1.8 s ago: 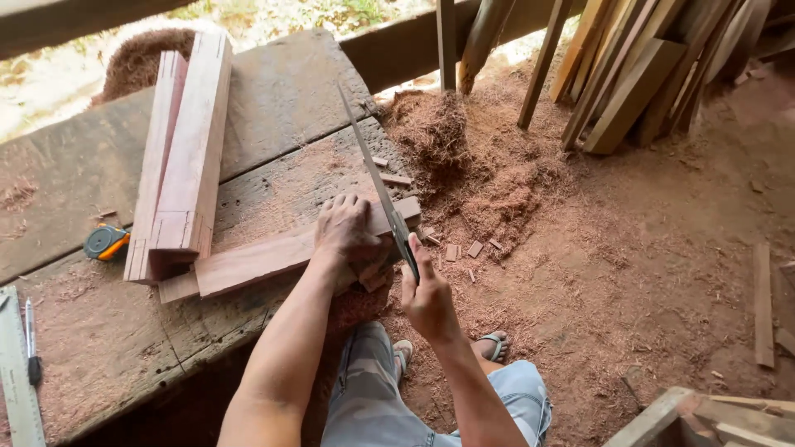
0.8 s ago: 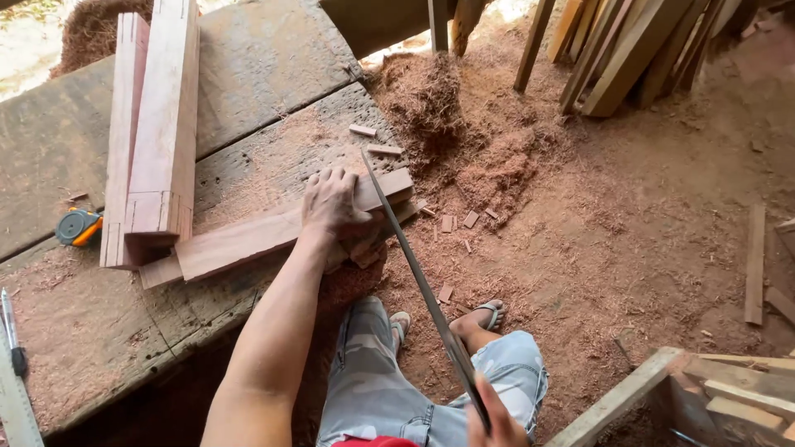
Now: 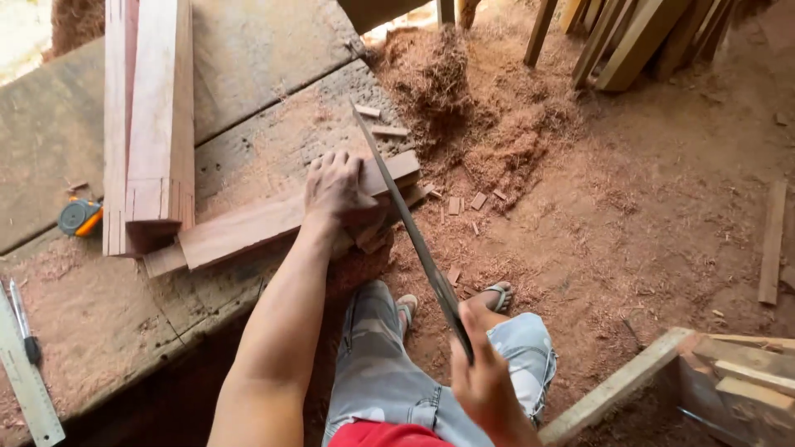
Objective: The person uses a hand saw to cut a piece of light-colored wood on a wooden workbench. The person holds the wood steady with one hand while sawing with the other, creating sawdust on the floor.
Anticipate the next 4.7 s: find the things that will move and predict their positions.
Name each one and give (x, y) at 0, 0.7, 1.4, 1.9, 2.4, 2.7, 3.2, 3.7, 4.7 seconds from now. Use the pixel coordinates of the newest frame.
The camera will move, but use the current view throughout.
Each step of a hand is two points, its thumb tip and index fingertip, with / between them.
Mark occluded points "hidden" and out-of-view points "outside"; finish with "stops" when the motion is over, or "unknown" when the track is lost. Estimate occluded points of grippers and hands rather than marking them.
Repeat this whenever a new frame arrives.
hand saw with black handle: (416, 241) (384, 167) (398, 156) (483, 239) (463, 260) (475, 277) (484, 270) (421, 226) (432, 274)
light wooden board with cut tenons: (283, 216) (284, 218) (290, 209) (295, 219) (294, 211) (284, 206) (287, 194) (272, 195) (265, 200)
left hand: (379, 203)/(355, 165) (378, 199)/(358, 164) (384, 193)/(361, 160) (404, 208)/(375, 173) (400, 208)/(373, 160) (388, 179)/(365, 181) (345, 160)/(346, 158) (366, 175)/(347, 154) (371, 180)/(345, 173)
right hand: (457, 342)/(470, 309) (419, 252)/(429, 214) (433, 246)/(446, 213) (494, 352)/(521, 328) (482, 354)/(502, 331) (490, 366)/(512, 340) (498, 367)/(521, 345) (461, 320)/(475, 285) (457, 338)/(469, 309)

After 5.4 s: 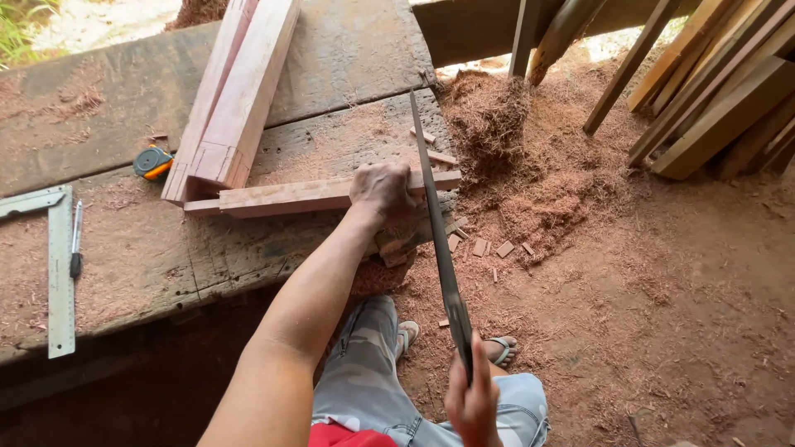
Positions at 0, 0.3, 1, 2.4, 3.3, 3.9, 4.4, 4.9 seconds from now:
hand saw with black handle: (441, 242) (441, 243) (443, 245) (449, 247) (458, 222) (445, 213) (456, 323) (445, 211)
light wooden board with cut tenons: (323, 195) (321, 197) (322, 192) (338, 202) (345, 190) (342, 185) (341, 192) (341, 200)
left hand: (418, 196)/(399, 185) (419, 197)/(401, 189) (418, 197)/(400, 183) (425, 192)/(410, 189) (423, 189)/(414, 188) (434, 194)/(420, 160) (429, 198)/(408, 189) (423, 197)/(411, 184)

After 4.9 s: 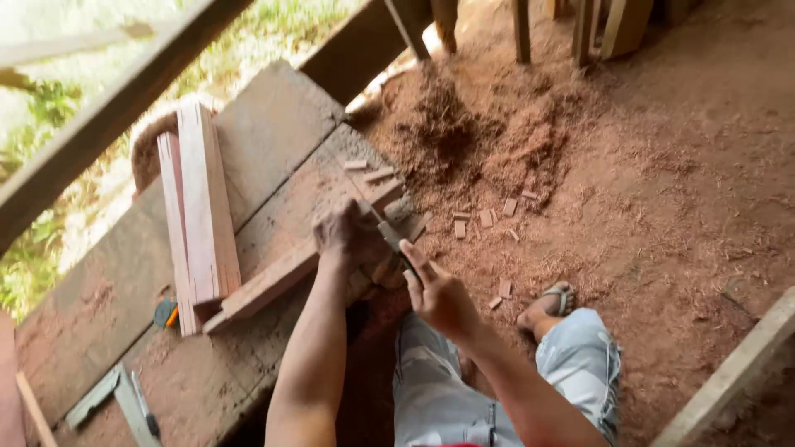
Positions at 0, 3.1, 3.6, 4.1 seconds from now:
hand saw with black handle: (379, 220) hidden hidden (513, 278)
light wooden board with cut tenons: (304, 258) (149, 372) (150, 385) (150, 385)
pinkish wooden board with marked ends: (207, 201) (207, 201) (211, 206) (256, 279)
left hand: (370, 214)/(355, 210) (180, 341)/(171, 340) (256, 243)/(207, 253) (289, 344)/(234, 338)

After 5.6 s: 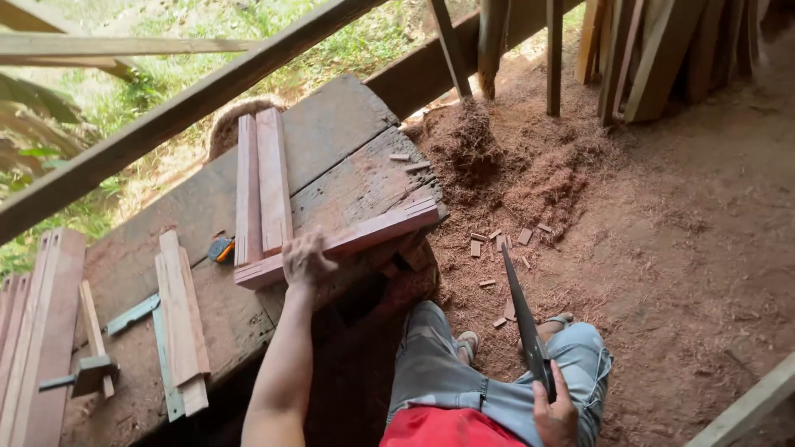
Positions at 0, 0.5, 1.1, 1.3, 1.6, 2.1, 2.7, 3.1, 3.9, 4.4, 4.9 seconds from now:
hand saw with black handle: (525, 325) (545, 334) (447, 233) (423, 237) (421, 242) (420, 254) (443, 273) (450, 274) (413, 240) (417, 241) (426, 248)
pinkish wooden board with marked ends: (338, 243) (341, 231) (317, 241) (314, 245) (315, 247) (316, 247) (318, 246) (317, 248) (320, 248) (323, 249) (319, 255)
left hand: (327, 255)/(320, 231) (335, 239)/(337, 221) (392, 222)/(379, 207) (392, 206)/(382, 203) (388, 196)/(385, 205) (392, 193)/(384, 208) (394, 194)/(386, 207) (396, 193)/(387, 208) (398, 194)/(389, 208) (401, 219)/(391, 214) (393, 221)/(388, 223)
right hand: (536, 381)/(553, 359) (561, 398)/(578, 372) (498, 328)/(508, 287) (471, 314)/(478, 275) (465, 315)/(473, 276) (466, 336)/(470, 297) (498, 364)/(500, 326) (515, 378)/(515, 342) (462, 319)/(461, 283) (461, 322)/(460, 282) (478, 339)/(480, 300)

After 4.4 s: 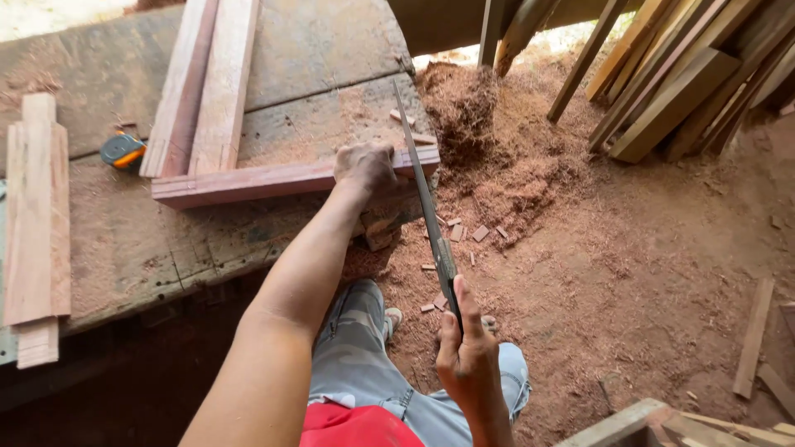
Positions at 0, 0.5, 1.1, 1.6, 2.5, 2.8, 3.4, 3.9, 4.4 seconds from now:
hand saw with black handle: (430, 217) (437, 229) (440, 238) (457, 301) (421, 161) (403, 122) (408, 135) (437, 259) (422, 179)
left hand: (395, 175)/(385, 165) (386, 174)/(381, 174) (399, 179)/(385, 173) (395, 176)/(388, 175) (398, 181)/(385, 177) (400, 186)/(379, 178) (397, 187)/(388, 181) (402, 179)/(392, 174) (401, 190)/(389, 185)
right hand: (449, 319)/(464, 279) (464, 343)/(482, 307) (476, 377)/(481, 355) outside/(508, 434) (440, 262)/(455, 231) (423, 210)/(435, 176) (429, 226)/(444, 192) (452, 334)/(465, 300) (440, 276)/(455, 241)

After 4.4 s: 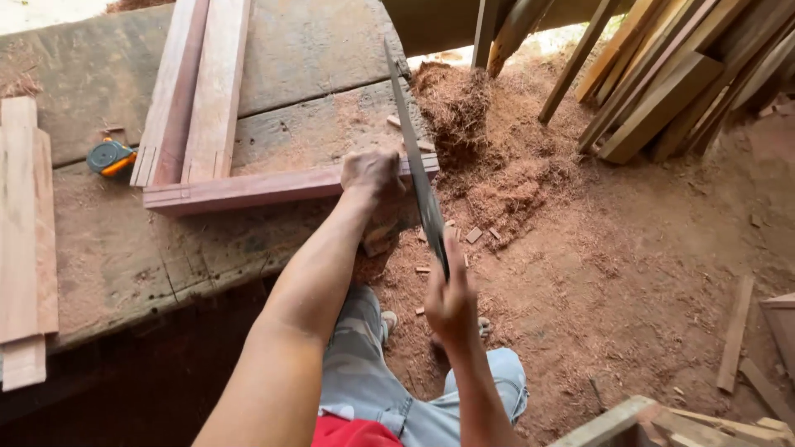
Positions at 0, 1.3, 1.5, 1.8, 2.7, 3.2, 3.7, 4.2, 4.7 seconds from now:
hand saw with black handle: (420, 176) (435, 278) (407, 120) (410, 136) (411, 140) (425, 185) (426, 196) (417, 144) (436, 249)
right hand: (440, 274)/(455, 239) (441, 327)/(456, 296) (422, 227)/(437, 198) (429, 235)/(442, 202) (428, 237)/(443, 204) (447, 301)/(461, 278) (445, 302)/(461, 269) (433, 233)/(448, 205) (456, 347)/(475, 314)

